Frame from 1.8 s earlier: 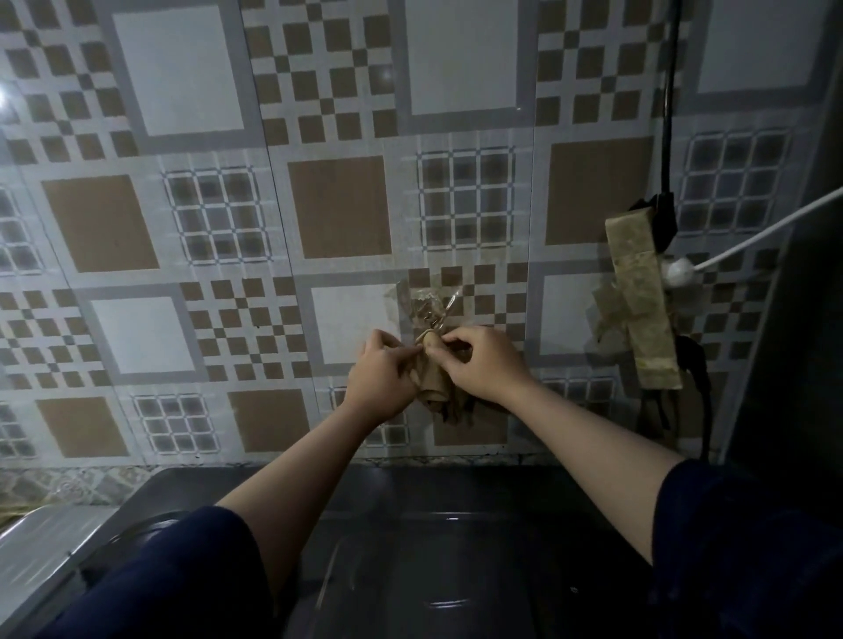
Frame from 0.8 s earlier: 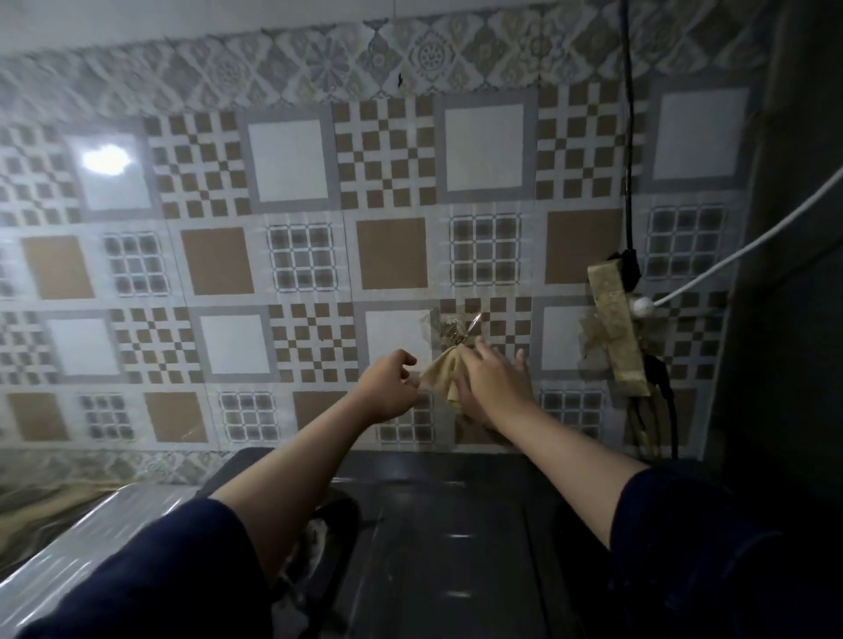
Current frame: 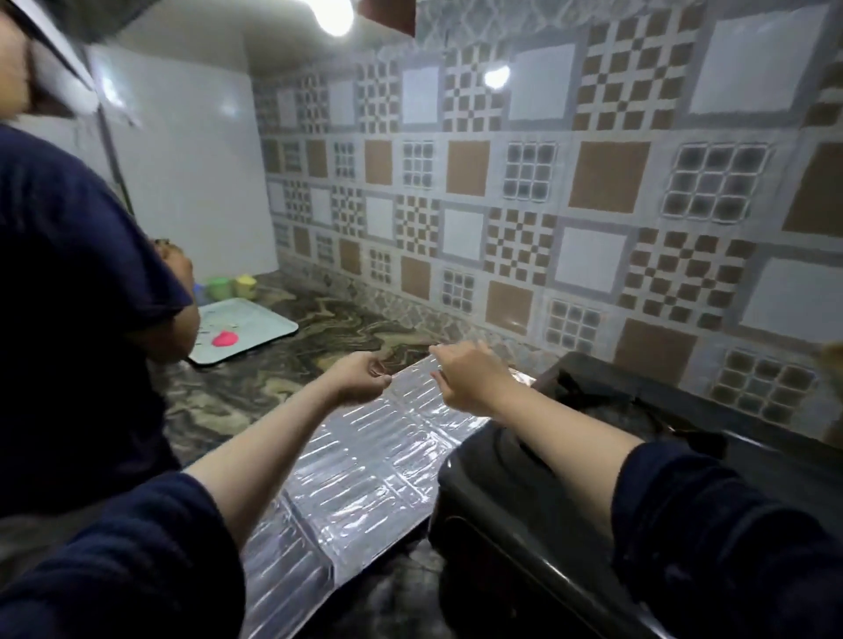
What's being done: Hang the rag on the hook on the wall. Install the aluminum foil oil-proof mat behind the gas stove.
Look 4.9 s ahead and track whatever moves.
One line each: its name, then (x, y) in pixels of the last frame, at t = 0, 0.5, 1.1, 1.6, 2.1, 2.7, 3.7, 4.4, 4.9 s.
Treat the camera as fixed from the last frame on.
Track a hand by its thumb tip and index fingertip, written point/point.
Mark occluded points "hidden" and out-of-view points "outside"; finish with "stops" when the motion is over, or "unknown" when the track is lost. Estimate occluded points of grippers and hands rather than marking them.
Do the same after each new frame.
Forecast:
folding aluminum foil splash guard: (369, 468) (369, 468) (349, 500) (321, 419) (385, 289) (556, 288) (656, 308) (696, 325) (696, 356)
left hand: (389, 379)/(383, 380) (248, 455)/(221, 446) (227, 475)/(193, 469) (185, 387)/(171, 387) (248, 276)/(240, 273) (448, 280)/(452, 261) (517, 276)/(517, 263) (543, 288)/(550, 279) (572, 300)/(571, 308)
right hand: (436, 372)/(439, 353) (305, 433)/(308, 416) (314, 444)/(302, 406) (323, 324)/(335, 313) (396, 236)/(409, 241) (563, 231)/(574, 239) (712, 226)/(705, 234) (761, 240)/(751, 247) (756, 315)/(746, 321)

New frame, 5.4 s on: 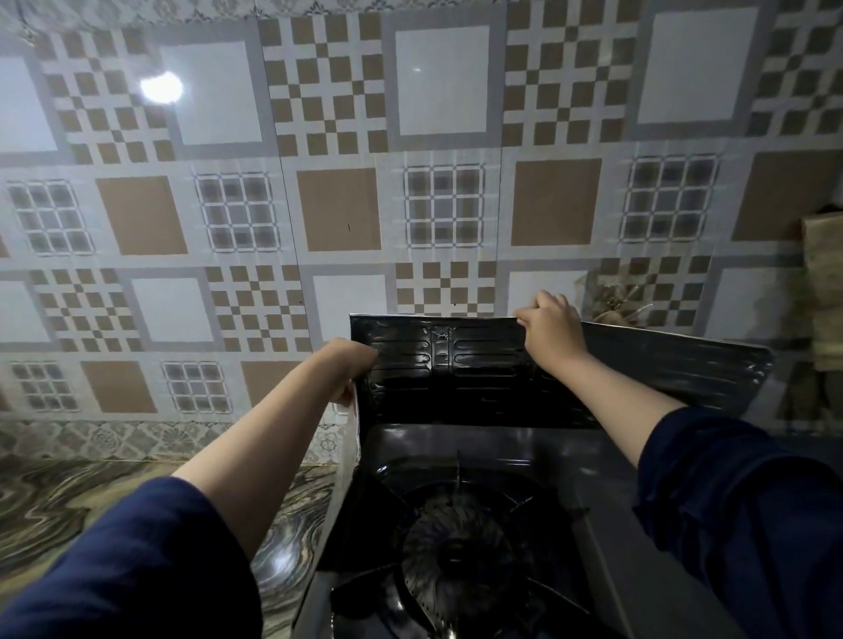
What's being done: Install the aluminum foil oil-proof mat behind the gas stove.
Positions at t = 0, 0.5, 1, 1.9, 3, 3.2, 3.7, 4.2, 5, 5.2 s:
folding aluminum foil splash guard: (494, 372) (497, 374) (481, 380) (478, 383) (485, 362) (485, 364) (488, 361) (479, 366) (399, 420) (406, 410)
left hand: (364, 367)/(369, 379) (350, 385)/(351, 403) (340, 377)/(338, 402) (278, 456)/(286, 432) (273, 536)/(279, 537) (280, 545)/(278, 549) (300, 568)/(301, 565) (280, 533)/(278, 498) (322, 504)/(313, 494) (335, 487)/(327, 475)
right hand: (540, 325)/(525, 326) (518, 337)/(518, 304) (475, 371)/(477, 340) (354, 402)/(295, 362) (336, 365)/(309, 370) (340, 365)/(314, 372) (341, 370)/(321, 374) (339, 386)/(297, 367) (319, 409)/(304, 382) (319, 417)/(301, 407)

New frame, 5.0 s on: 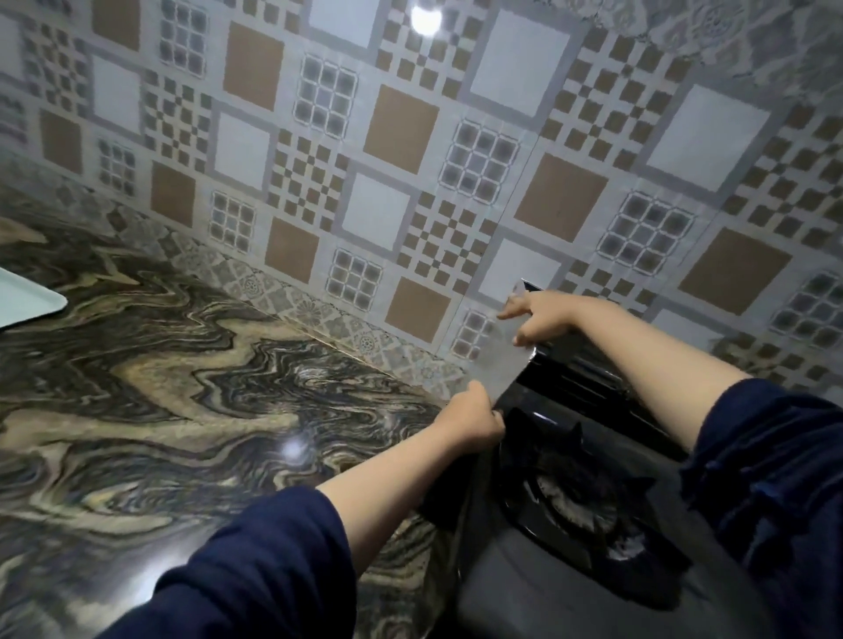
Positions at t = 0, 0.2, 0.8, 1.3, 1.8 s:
left hand: (496, 408)/(478, 399) (499, 401)/(477, 391) (515, 402)/(487, 398) (511, 410)/(493, 422) (503, 412)/(472, 381)
right hand: (517, 341)/(495, 316) (511, 347)/(484, 334) (535, 367)/(536, 363) (502, 335)/(508, 339) (465, 319)/(477, 321)

